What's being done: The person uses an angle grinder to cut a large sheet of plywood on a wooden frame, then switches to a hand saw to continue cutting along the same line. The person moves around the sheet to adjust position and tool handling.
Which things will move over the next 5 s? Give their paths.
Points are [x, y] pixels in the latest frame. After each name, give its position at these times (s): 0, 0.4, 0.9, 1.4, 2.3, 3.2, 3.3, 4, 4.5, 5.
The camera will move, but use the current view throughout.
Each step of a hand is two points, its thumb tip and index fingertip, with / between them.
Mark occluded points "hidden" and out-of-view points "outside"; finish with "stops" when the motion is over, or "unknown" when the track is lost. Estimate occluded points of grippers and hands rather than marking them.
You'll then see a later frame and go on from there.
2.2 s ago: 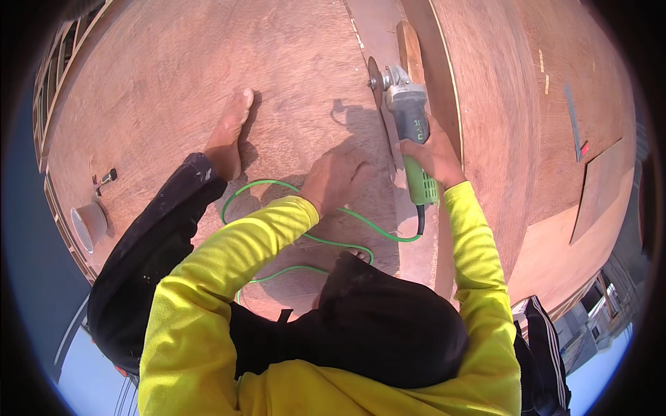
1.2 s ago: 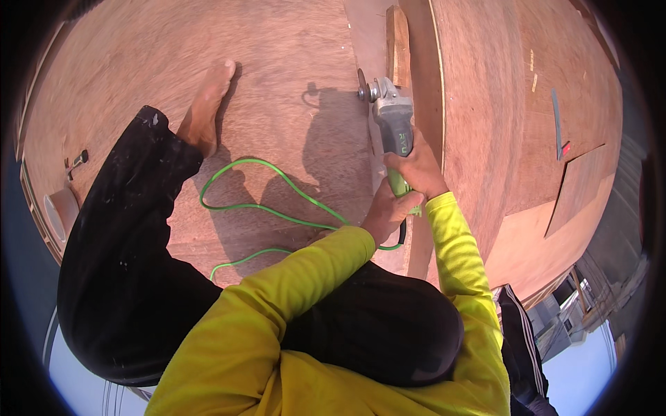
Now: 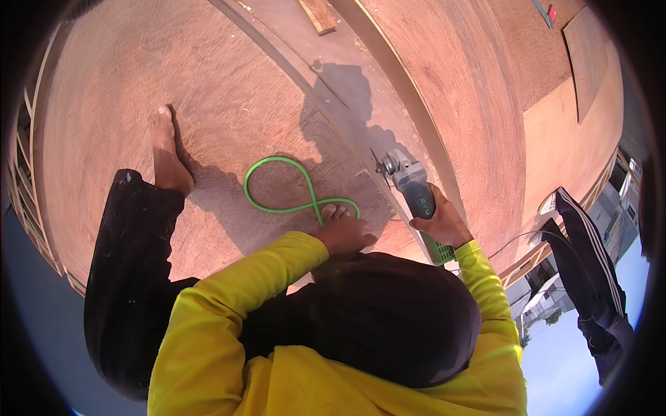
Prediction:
green and grey corded angle grinder: [419, 202] [421, 221] [413, 204] [385, 155] [416, 213] [379, 161] [384, 164] [366, 144] [369, 152] [389, 181]
left hand: [360, 241]/[358, 235] [359, 247]/[351, 241] [364, 248]/[354, 234] [364, 249]/[353, 234] [361, 253]/[351, 247] [352, 251]/[344, 242] [353, 252]/[344, 241] [351, 252]/[341, 246] [345, 251]/[337, 246] [341, 249]/[337, 241]
right hand: [414, 222]/[429, 183] [417, 242]/[428, 202] [409, 227]/[422, 184] [380, 174]/[390, 129] [413, 236]/[424, 196] [380, 182]/[389, 141] [384, 188]/[392, 147] [369, 165]/[375, 127] [370, 173]/[379, 134] [391, 201]/[398, 163]

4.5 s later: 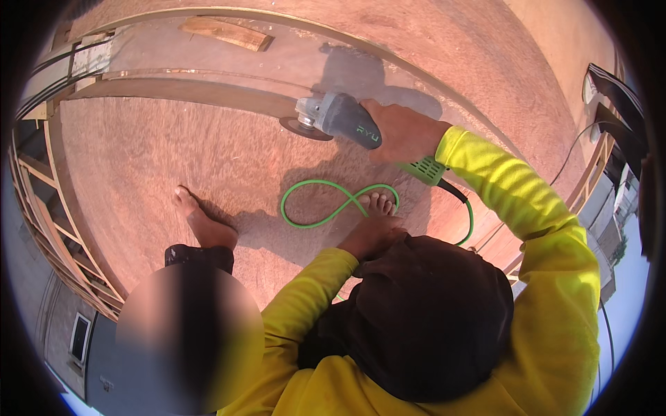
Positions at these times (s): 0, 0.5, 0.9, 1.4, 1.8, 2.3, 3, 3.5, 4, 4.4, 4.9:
green and grey corded angle grinder: [364, 132] [401, 149] [435, 165] [467, 176] [438, 149] [358, 107] [114, 86] [82, 73] [75, 78] [64, 89] [29, 138]
left hand: [400, 231]/[393, 228] [397, 230]/[391, 224] [399, 231]/[393, 224] [399, 188]/[399, 165] [283, 136]/[284, 114] [142, 143]/[124, 132] [208, 311]/[211, 305] [103, 188]/[112, 178] [63, 86]/[84, 69] [48, 101]/[62, 87] unknown
right hand: [374, 153]/[366, 108] [411, 169]/[402, 126] [444, 188]/[437, 141] [466, 200]/[470, 156] [439, 175]/[439, 121] [361, 135]/[348, 78] [105, 111]/[123, 65] [76, 93]/[91, 66] [72, 93]/[87, 68] [63, 103]/[74, 76] [28, 153]/[36, 130]

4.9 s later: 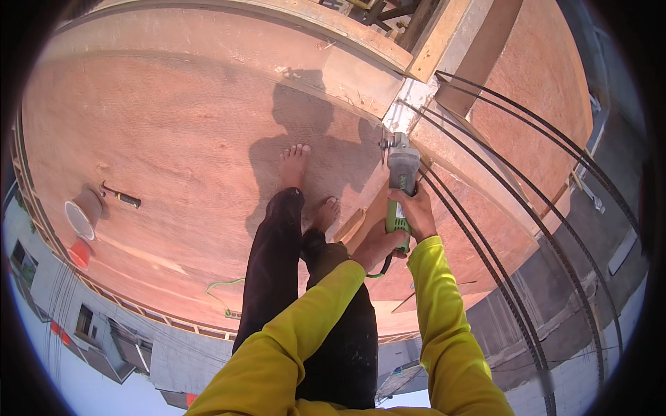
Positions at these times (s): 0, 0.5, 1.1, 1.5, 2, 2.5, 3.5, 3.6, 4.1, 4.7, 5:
green and grey corded angle grinder: [402, 187] [378, 182] [350, 186] [345, 170] [336, 148] [324, 140] [349, 144] [350, 146] [351, 145] stops
left hand: [405, 234]/[408, 228] [359, 232]/[350, 223] [296, 226]/[292, 182] [284, 187]/[309, 149] [284, 149]/[296, 136] [281, 137]/[292, 122] [312, 153]/[316, 131] [312, 154]/[318, 131] [309, 149]/[318, 130] [320, 155]/[324, 132] [321, 152]/[325, 131]
right hand: [391, 190]/[397, 180] [373, 177]/[369, 172] [335, 184]/[337, 186] [345, 155]/[342, 162] [337, 146]/[333, 139] [320, 125]/[322, 129] [347, 135]/[348, 142] [349, 135]/[351, 143] stops

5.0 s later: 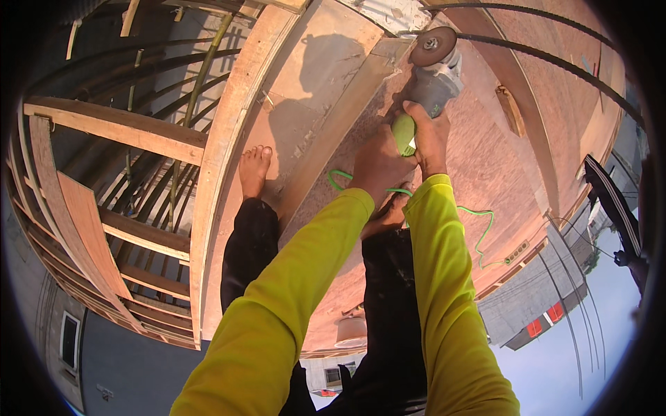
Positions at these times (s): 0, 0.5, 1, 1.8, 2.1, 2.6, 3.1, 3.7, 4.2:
green and grey corded angle grinder: [421, 100] [420, 104] [418, 109] [414, 113] [412, 113] [401, 127] [427, 155] [428, 167] [351, 118]
left hand: [417, 156]/[391, 138] [415, 159]/[390, 140] [411, 167]/[387, 148] [407, 170]/[383, 148] [405, 172]/[382, 152] [395, 179]/[372, 156] [417, 218]/[395, 189] [426, 245]/[424, 227] [346, 196]/[353, 181]
right hand: [407, 102]/[415, 97] [404, 106]/[413, 100] [403, 113]/[412, 104] [398, 118]/[409, 110] [396, 118]/[407, 110] [383, 134]/[396, 120] [413, 159]/[420, 151] [415, 167]/[420, 151] [325, 140]/[352, 127]

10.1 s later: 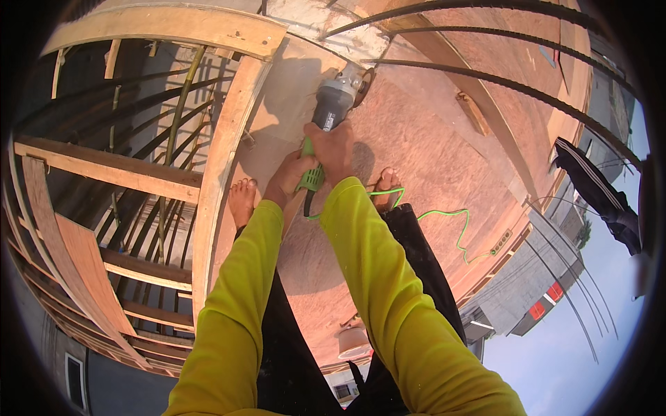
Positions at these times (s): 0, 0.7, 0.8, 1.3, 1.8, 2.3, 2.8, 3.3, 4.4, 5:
green and grey corded angle grinder: [325, 123] [332, 113] [325, 120] [330, 180] [367, 172] [413, 190] [297, 308] [279, 394] [232, 405] [227, 401]
left hand: [315, 160]/[324, 154] [324, 152]/[333, 152] [323, 160]/[330, 158] [368, 238]/[350, 225] [439, 209]/[390, 213] [495, 235]/[457, 221] [396, 328]/[371, 305] outside/[320, 395] [354, 386]/[361, 380] [273, 407]/[271, 403]
right hand: [310, 124]/[328, 126] [314, 119]/[331, 120] [308, 128]/[327, 125] [322, 207]/[336, 174] [370, 209]/[370, 158] [412, 244]/[412, 173] [328, 329]/[297, 295] [308, 408]/[273, 393] [245, 409]/[226, 401] [235, 404]/[223, 399]

